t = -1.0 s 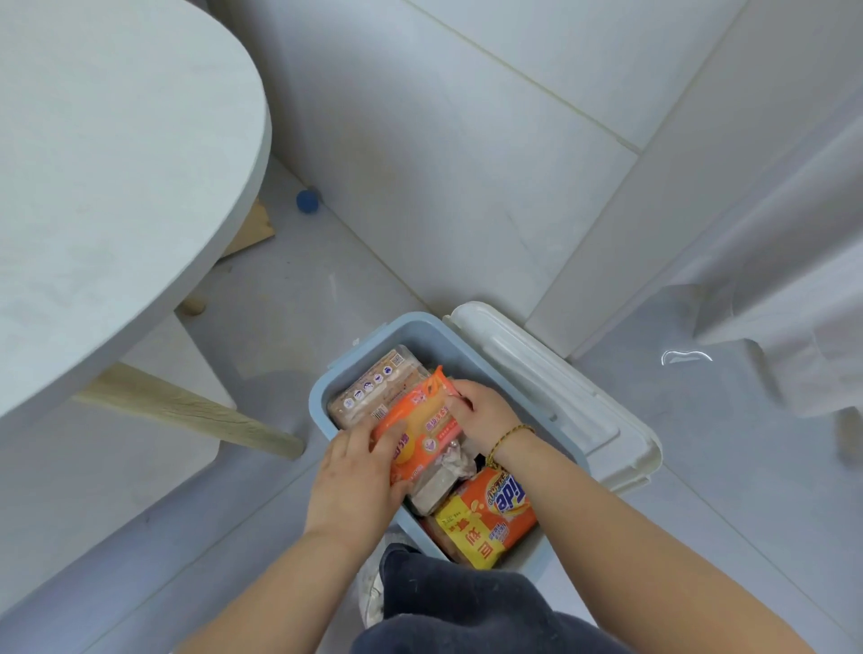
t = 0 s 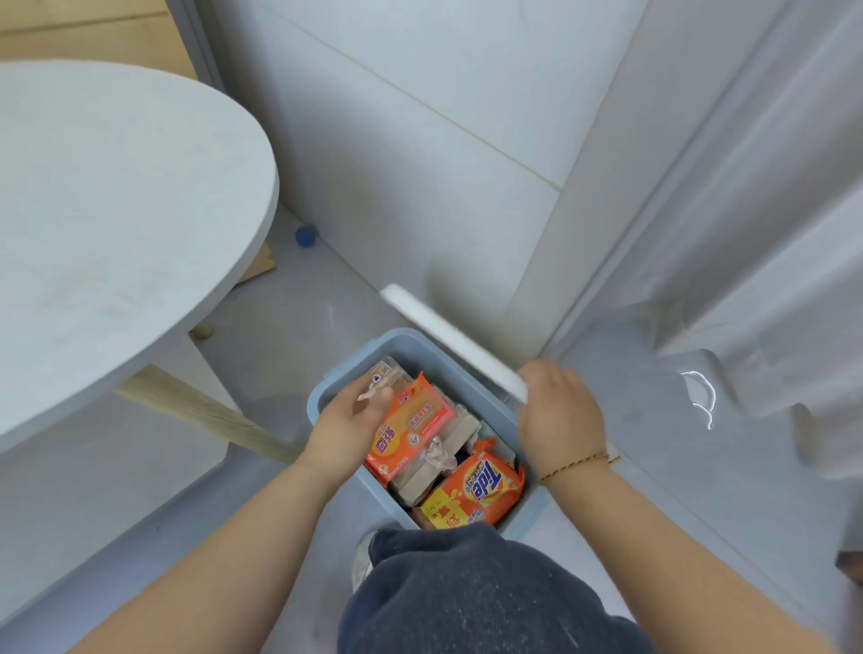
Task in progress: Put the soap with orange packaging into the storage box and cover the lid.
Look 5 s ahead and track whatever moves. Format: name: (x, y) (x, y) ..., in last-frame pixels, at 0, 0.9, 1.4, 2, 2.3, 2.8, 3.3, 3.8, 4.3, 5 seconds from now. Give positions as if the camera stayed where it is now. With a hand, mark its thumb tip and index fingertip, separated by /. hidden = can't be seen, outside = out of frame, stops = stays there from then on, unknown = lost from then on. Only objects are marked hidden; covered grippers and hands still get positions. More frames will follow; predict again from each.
white plastic lid with gray handle: (488, 364) (427, 428) (433, 407) stops
light blue storage box: (429, 438) (427, 443) (432, 423) stops
left hand: (388, 381)/(375, 366) (366, 470)/(350, 444) (364, 405)/(308, 379) (425, 421)/(395, 351) (424, 420)/(394, 351) (420, 415)/(390, 351) (359, 326)/(345, 344) (351, 331)/(353, 341) (367, 334)/(355, 348) (365, 329)/(340, 348)
right hand: (534, 407)/(523, 383) (483, 514)/(508, 520) (515, 441)/(539, 441) (512, 446)/(531, 456) (526, 446)/(555, 442) (410, 381)/(413, 342) (406, 377)/(411, 338) stops

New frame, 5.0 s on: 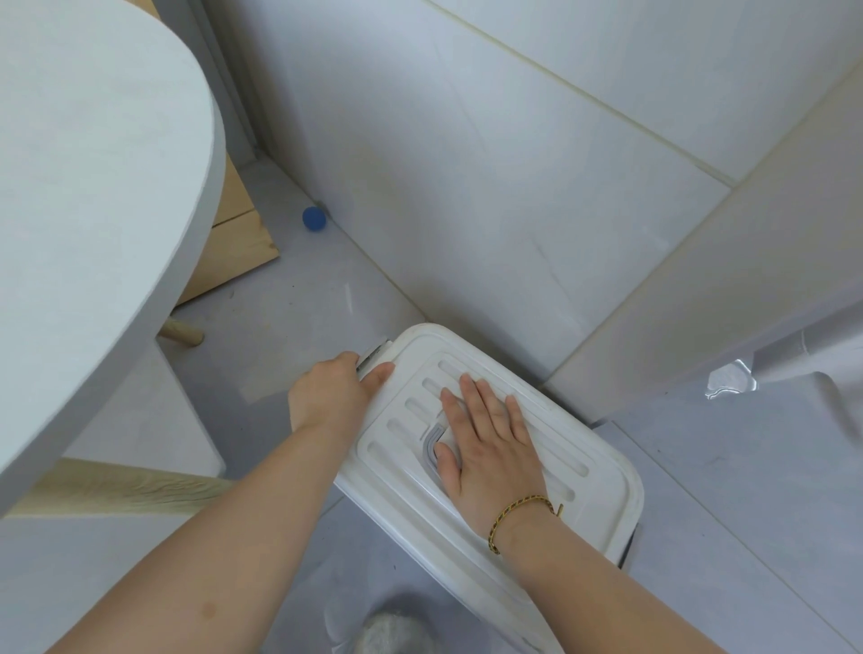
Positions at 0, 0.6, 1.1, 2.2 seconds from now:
white plastic lid with gray handle: (477, 472) (477, 469) (478, 466) (444, 429)
light blue storage box: (475, 487) (475, 484) (475, 479) (446, 442)
left hand: (385, 356)/(352, 378) (398, 363)/(341, 377) (396, 368)/(345, 378) (327, 331)/(316, 357)
right hand: (441, 446)/(440, 377) (443, 445)/(451, 421) (445, 447)/(454, 419) (403, 379)/(424, 330)

